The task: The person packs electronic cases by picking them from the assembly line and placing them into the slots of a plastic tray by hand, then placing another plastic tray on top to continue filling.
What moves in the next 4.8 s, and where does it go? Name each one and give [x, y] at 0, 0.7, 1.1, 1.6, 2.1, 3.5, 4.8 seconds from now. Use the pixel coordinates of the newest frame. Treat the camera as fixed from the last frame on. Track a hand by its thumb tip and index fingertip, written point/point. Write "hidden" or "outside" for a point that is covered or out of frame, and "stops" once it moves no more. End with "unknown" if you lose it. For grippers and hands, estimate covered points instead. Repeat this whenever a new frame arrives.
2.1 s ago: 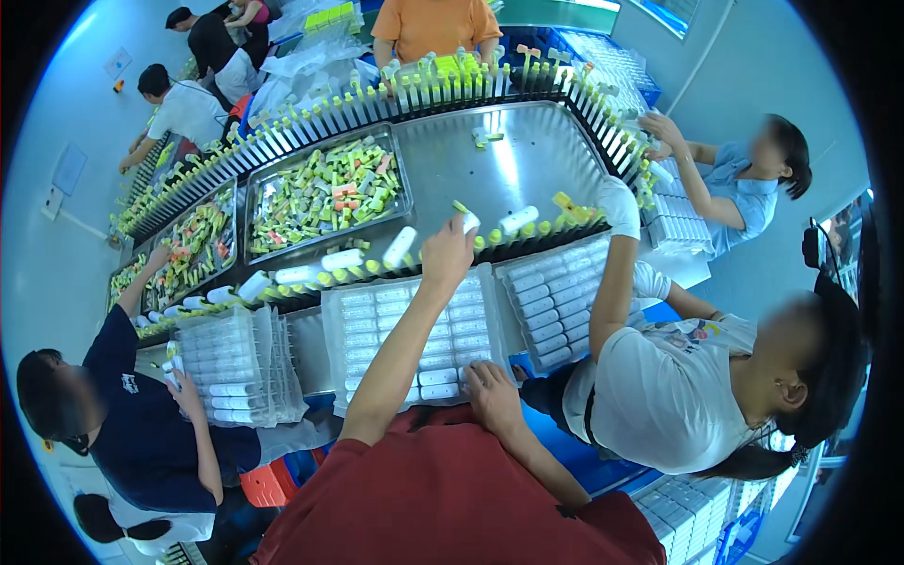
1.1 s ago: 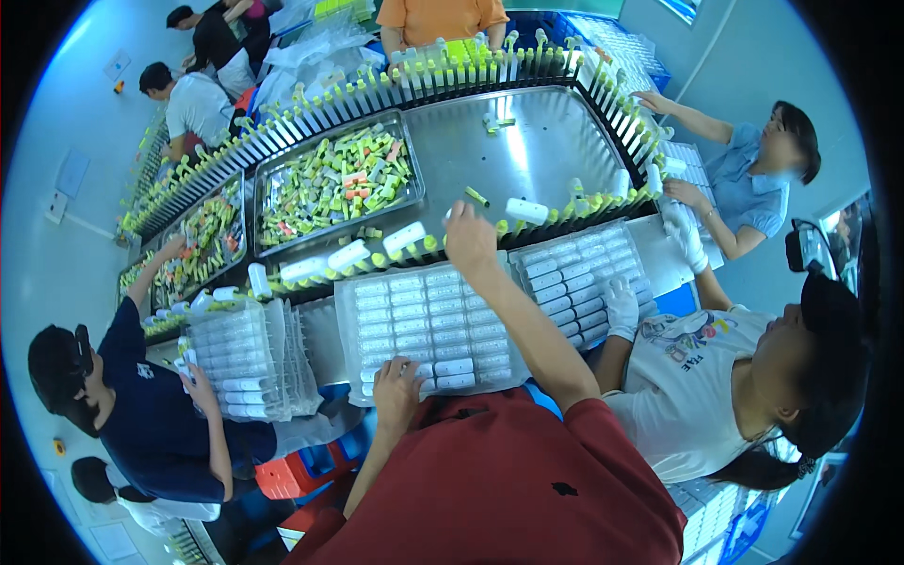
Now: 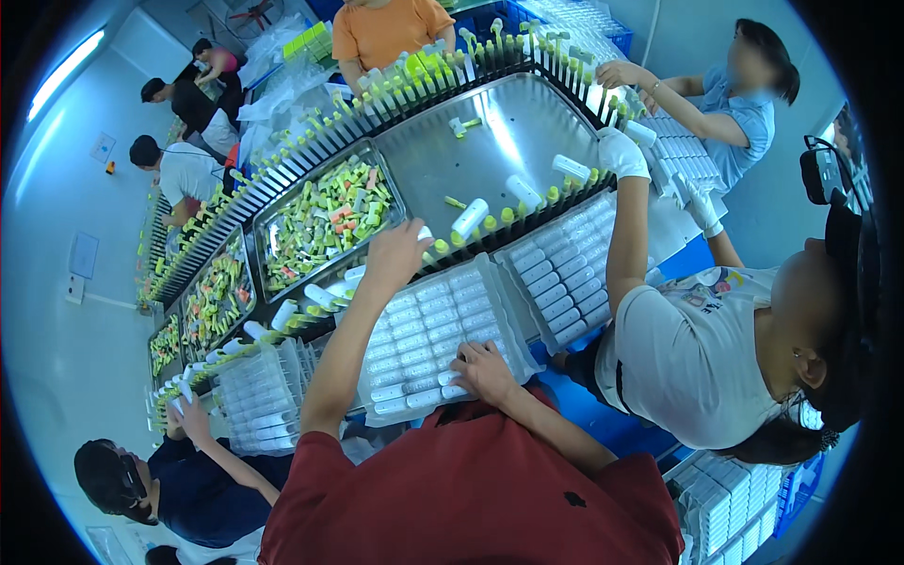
white oblong electronic case: [452, 377] [473, 338] stops
white oblong electronic case: [424, 234] [403, 384] [391, 387] [397, 391] [394, 380] [391, 344] [400, 340]
left hand: [433, 243]/[423, 229] [413, 382]/[404, 364] [408, 396]/[399, 380] [410, 413]/[394, 383] [403, 393]/[391, 371] [403, 334]/[395, 329] [403, 333]/[400, 326]
right hand: [453, 382]/[458, 371] [484, 334]/[484, 327] [493, 324]/[489, 322] [494, 321]/[486, 323] [492, 322]/[486, 324] [478, 336]/[481, 327] [474, 339]/[480, 330]

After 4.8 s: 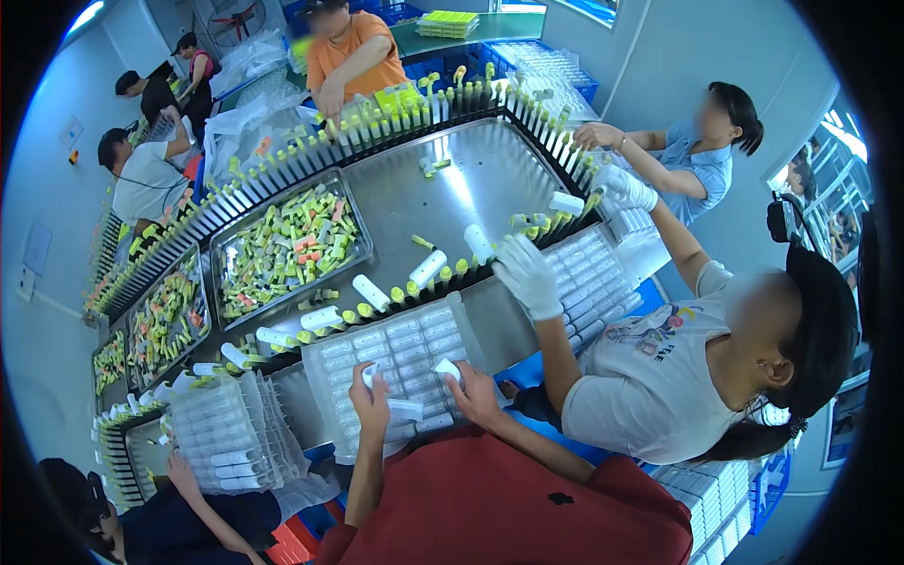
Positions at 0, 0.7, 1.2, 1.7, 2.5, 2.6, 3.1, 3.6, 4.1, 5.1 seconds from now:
white oblong electronic case: [448, 371] [450, 372] [463, 350] [496, 225] hidden hidden hidden hidden hidden hidden
white oblong electronic case: [371, 377] [470, 242] [377, 283] hidden hidden hidden hidden hidden hidden hidden
white oblong electronic case: hidden hidden hidden hidden [396, 406] [391, 398] [394, 375] [405, 355] [422, 362] [423, 363]
white oblong electronic case: hidden hidden hidden hidden hidden hidden [419, 407] [436, 402] [457, 387] [491, 241]
left hand: [375, 370]/[371, 363] [476, 252]/[461, 244] [419, 263]/[410, 264] [395, 374]/[383, 354] [402, 406]/[393, 393] [398, 400]/[389, 389] [403, 375]/[395, 366] [413, 357]/[406, 346] [429, 357]/[422, 355] [429, 358]/[425, 360]
right hand: [446, 376]/[450, 367] [448, 375]/[452, 366] [460, 356]/[463, 346] [494, 228]/[506, 224] [424, 375]/[428, 361] [423, 411]/[424, 392] [426, 424]/[416, 415] [437, 394]/[425, 391] [457, 364]/[446, 384] [474, 238]/[489, 237]

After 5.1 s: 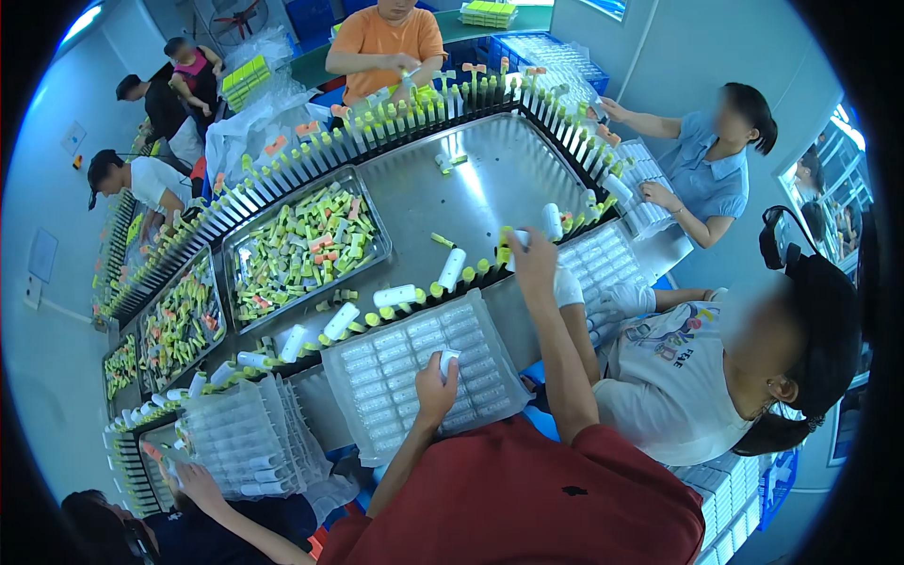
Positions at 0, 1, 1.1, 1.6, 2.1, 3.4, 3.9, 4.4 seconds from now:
clear plastic slotted tray: [421, 373] [421, 373] [421, 373] [421, 384] [435, 384] [438, 383] [502, 390] [762, 514]
white oblong electronic case: [448, 363] [466, 253] [462, 244] [433, 270] hidden hidden hidden hidden
left hand: [454, 359]/[449, 360] [476, 258]/[462, 251] [472, 247]/[455, 238] [441, 278]/[425, 270] [417, 361]/[402, 337] [359, 325]/[344, 306] [323, 339]/[318, 323] [377, 360]/[364, 341]
right hand: [502, 238]/[515, 236] [511, 384]/[512, 375] [510, 383]/[512, 375] [507, 398]/[502, 377] [531, 399]/[524, 382] [526, 406]/[521, 384] [600, 447]/[597, 421] [506, 332]/[493, 320]

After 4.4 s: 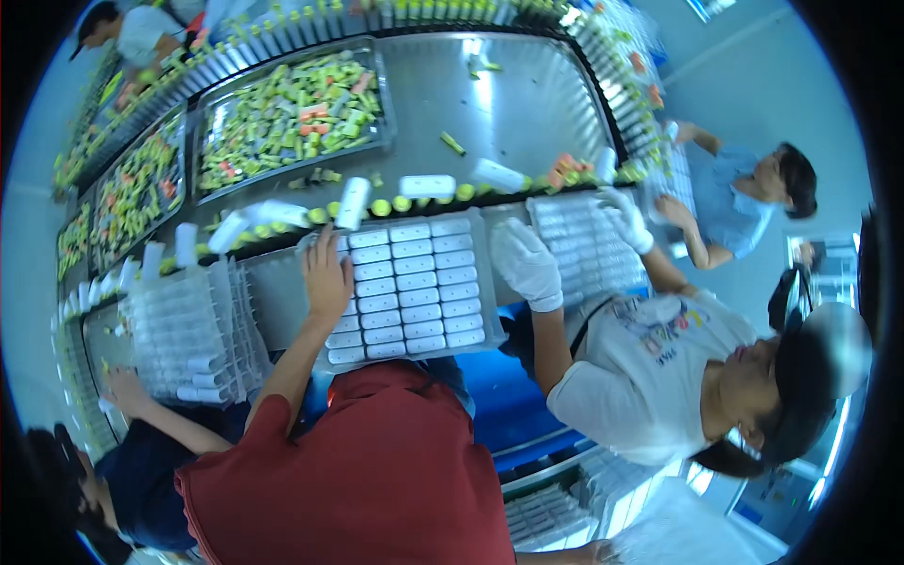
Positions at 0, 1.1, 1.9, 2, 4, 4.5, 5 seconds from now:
clear plastic slotted tray: [685, 530] [565, 541] hidden hidden hidden hidden hidden
white oblong electronic case: hidden hidden hidden hidden [361, 240] [303, 256] [218, 230]
left hand: [344, 259]/[335, 236] [405, 200]/[409, 182] [345, 280]/[329, 253] [345, 283]/[330, 259] [357, 254]/[353, 235] [300, 259]/[291, 253] [224, 226]/[215, 244]
right hand: [494, 262]/[483, 245] [550, 506]/[558, 485] [653, 426]/[660, 396] [638, 406]/[644, 373] [599, 368]/[604, 347] [505, 240]/[506, 227] [552, 334]/[539, 324]

